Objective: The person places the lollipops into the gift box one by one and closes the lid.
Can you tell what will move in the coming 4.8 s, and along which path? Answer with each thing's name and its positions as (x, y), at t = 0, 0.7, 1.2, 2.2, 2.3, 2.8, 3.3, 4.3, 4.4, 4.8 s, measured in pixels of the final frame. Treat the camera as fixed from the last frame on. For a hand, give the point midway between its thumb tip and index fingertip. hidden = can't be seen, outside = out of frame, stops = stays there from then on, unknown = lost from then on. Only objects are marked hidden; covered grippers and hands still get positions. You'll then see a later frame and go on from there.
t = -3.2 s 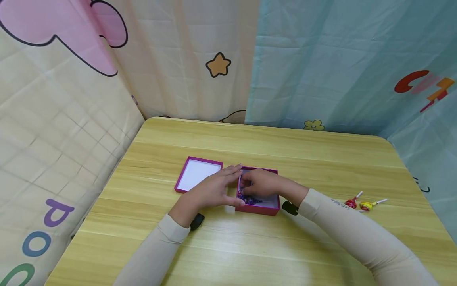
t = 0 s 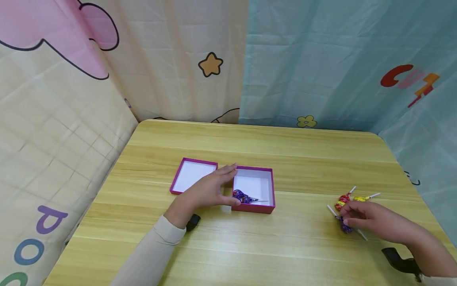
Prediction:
purple lollipop: (346, 228) (345, 229) (345, 230) (345, 227) (344, 225) (333, 207) (317, 198) (298, 196) (298, 195) (295, 188)
right hand: (343, 221) (346, 229) (344, 234) (345, 234) (343, 231) (332, 210) (315, 201) (297, 200) (297, 199) (294, 191)

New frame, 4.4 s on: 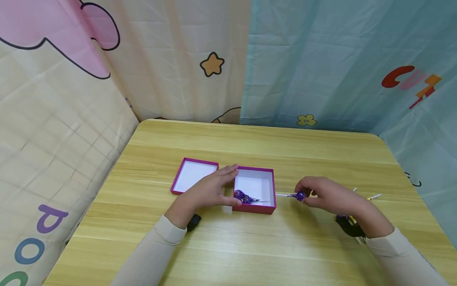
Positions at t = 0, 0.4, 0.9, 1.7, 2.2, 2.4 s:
purple lollipop: (299, 196) (296, 190) (283, 183) (260, 173) (250, 182) (249, 185)
right hand: (298, 200) (295, 192) (282, 184) (258, 174) (247, 184) (246, 185)

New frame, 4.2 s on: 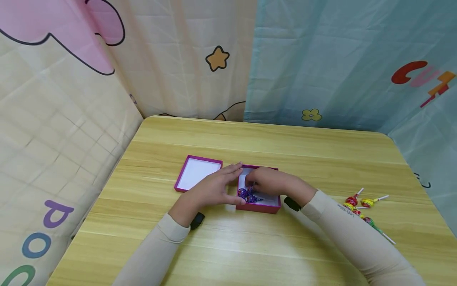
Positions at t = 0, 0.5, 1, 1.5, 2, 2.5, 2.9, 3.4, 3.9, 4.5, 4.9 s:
purple lollipop: hidden hidden hidden (349, 219) (349, 219) (349, 219) (349, 219) (346, 219) (342, 221) (340, 222) (338, 218)
right hand: (246, 190) (247, 188) (262, 176) (301, 174) (327, 188) (342, 211) (349, 218) (347, 220) (343, 224) (340, 222) (338, 217)

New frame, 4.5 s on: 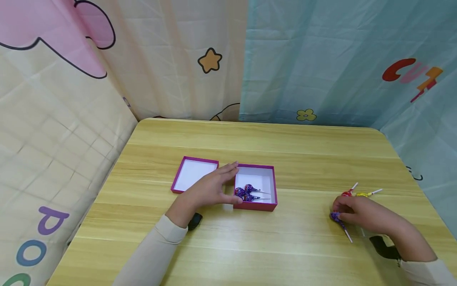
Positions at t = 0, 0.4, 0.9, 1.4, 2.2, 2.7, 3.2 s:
purple lollipop: (336, 217) (334, 213) (325, 200) (312, 188) (288, 180) (274, 172) (259, 172)
right hand: (336, 217) (333, 212) (326, 199) (313, 190) (287, 180) (272, 171) (256, 172)

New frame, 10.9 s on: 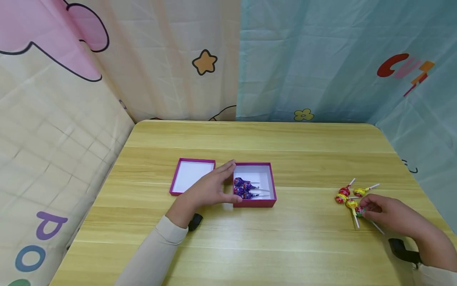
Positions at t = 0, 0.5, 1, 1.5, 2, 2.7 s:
green and pink lollipop: (360, 211) (357, 208) (348, 200) (334, 193) (316, 182) (284, 170)
right hand: (361, 213) (360, 208) (348, 200) (334, 194) (316, 184) (283, 174)

